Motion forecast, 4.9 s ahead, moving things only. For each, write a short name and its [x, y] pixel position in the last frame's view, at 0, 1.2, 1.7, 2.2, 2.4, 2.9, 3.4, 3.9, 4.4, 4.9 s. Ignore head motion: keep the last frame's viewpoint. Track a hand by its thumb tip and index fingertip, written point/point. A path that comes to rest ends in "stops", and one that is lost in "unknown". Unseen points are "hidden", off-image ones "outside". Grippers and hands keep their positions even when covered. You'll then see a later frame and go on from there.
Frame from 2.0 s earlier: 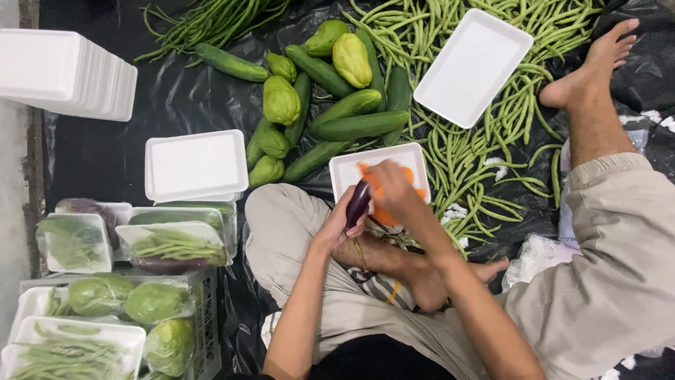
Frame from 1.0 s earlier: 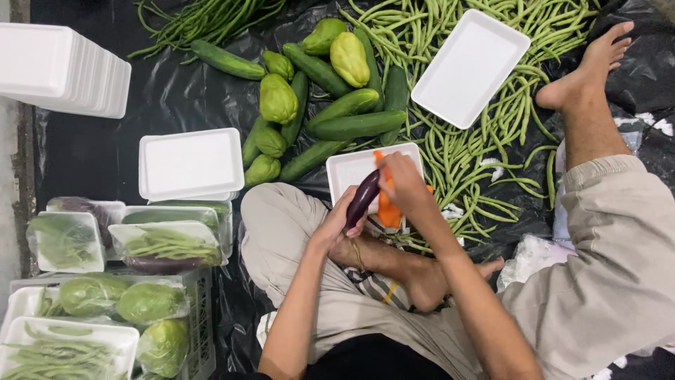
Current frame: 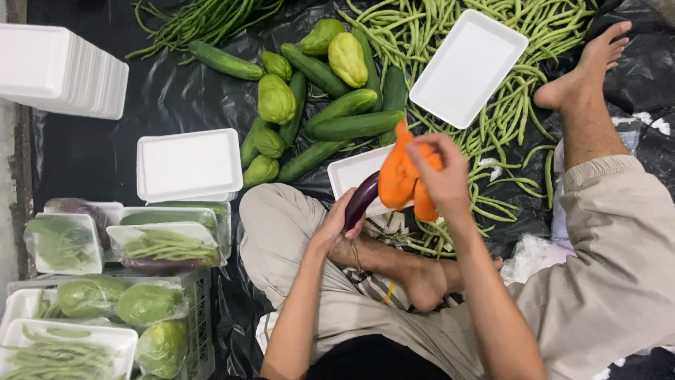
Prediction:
purple eggplant: [363, 197] [345, 189] [343, 216] [343, 227] [344, 228] [353, 224] [344, 220] [338, 219] [374, 174] [374, 170]
orange cloth: [404, 174] [363, 202] [381, 179] [362, 198] [370, 208] [379, 202] [370, 211] [358, 197] [357, 198] [372, 203]
left hand: [353, 189]/[369, 193] [338, 188]/[355, 208] [339, 191]/[360, 206] [347, 201]/[357, 222] [350, 205]/[358, 228] [356, 198]/[351, 233] [342, 190]/[356, 219] [343, 189]/[353, 215] [346, 188]/[363, 201] [354, 206]/[364, 200]
right hand: [404, 153]/[410, 145] [375, 171]/[375, 166] [425, 157]/[398, 147] [353, 199]/[365, 168] [365, 186]/[379, 184] [391, 165]/[399, 193] [385, 191]/[362, 186] [354, 208]/[368, 217] [357, 208]/[377, 215] [355, 203]/[368, 195]

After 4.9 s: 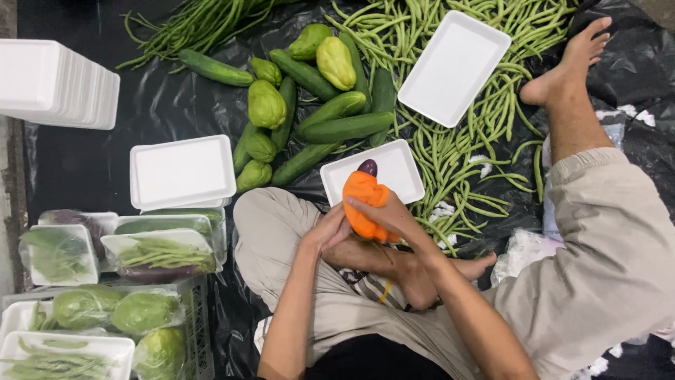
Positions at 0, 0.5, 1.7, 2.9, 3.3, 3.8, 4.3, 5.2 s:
purple eggplant: [367, 171] [368, 170] [363, 209] [345, 198] [348, 202] [363, 200] [360, 199] [387, 206]
orange cloth: [365, 204] [361, 202] [363, 193] [350, 199] [356, 205] [350, 194] [354, 193] [367, 215]
left hand: [347, 207]/[358, 201] [346, 201]/[355, 196] [351, 207]/[352, 196] [343, 201]/[345, 189] [345, 194]/[345, 185] [356, 209]/[347, 191] [357, 198]/[343, 175] [361, 201]/[368, 195]
right hand: [348, 203]/[361, 196] [349, 204]/[353, 190] [354, 201]/[359, 172] [337, 217]/[346, 184] [361, 226]/[360, 185] [370, 219]/[382, 197] [381, 217]/[377, 194] [409, 220]/[410, 198]

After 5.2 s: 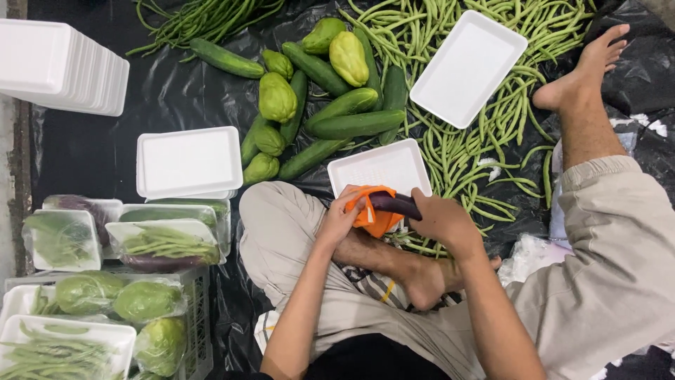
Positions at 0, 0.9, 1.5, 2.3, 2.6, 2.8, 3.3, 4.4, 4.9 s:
purple eggplant: [392, 204] [362, 191] [367, 204] [404, 180] [386, 178] [368, 190] [360, 201] [387, 206] [382, 179]
orange cloth: [372, 212] [343, 205] [347, 212] [351, 202] [344, 189] [346, 190] [349, 201] [350, 225] [342, 197]
left hand: [367, 198]/[374, 192] [346, 205]/[346, 197] [338, 191]/[337, 186] [337, 206]/[343, 201] [338, 192]/[347, 189] [338, 191]/[348, 188] [341, 190]/[350, 187] [348, 192]/[357, 190] [346, 200]/[348, 190]
right hand: [414, 218]/[416, 197] [375, 220]/[373, 188] [394, 222]/[374, 191] [403, 191]/[404, 158] [387, 201]/[387, 167] [365, 215]/[368, 185] [369, 221]/[361, 188] [406, 211]/[391, 183] [395, 198]/[390, 175]

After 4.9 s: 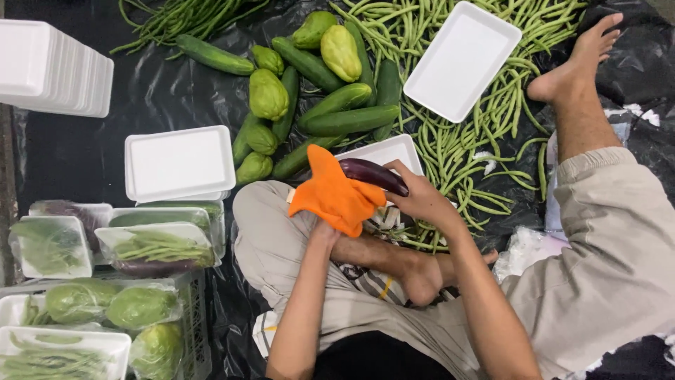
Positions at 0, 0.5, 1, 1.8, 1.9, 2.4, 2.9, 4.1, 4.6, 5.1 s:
purple eggplant: [374, 175] [409, 164] [336, 182] [378, 198] [385, 192] [362, 202] [373, 187] [327, 188] [347, 205] [349, 225]
orange cloth: [335, 195] [346, 191] [350, 197] [345, 202] [351, 206] [366, 213] [361, 209] [405, 199] [391, 188] [379, 210]
left hand: [339, 197]/[341, 188] [341, 187]/[339, 172] [359, 197]/[347, 202] [347, 188]/[338, 167] [346, 180]/[350, 178] [368, 219]/[356, 198] [349, 191]/[357, 191] [309, 160]/[332, 178] [344, 170]/[363, 198] [368, 186]/[373, 208]
right hand: [388, 194]/[382, 171] [406, 179]/[412, 168] [356, 222]/[358, 192] [393, 219]/[384, 189] [398, 210]/[394, 184] [360, 211]/[353, 186] [393, 179]/[374, 167] [426, 169]/[431, 159] [438, 172]/[394, 166] [380, 201]/[383, 191]

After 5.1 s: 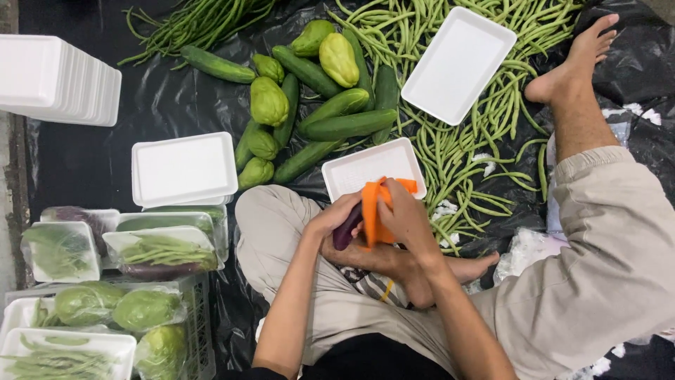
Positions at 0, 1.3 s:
left hand: [366, 186]/[372, 207] [347, 180]/[360, 196]
right hand: [378, 200]/[381, 190] [381, 177]/[378, 168]

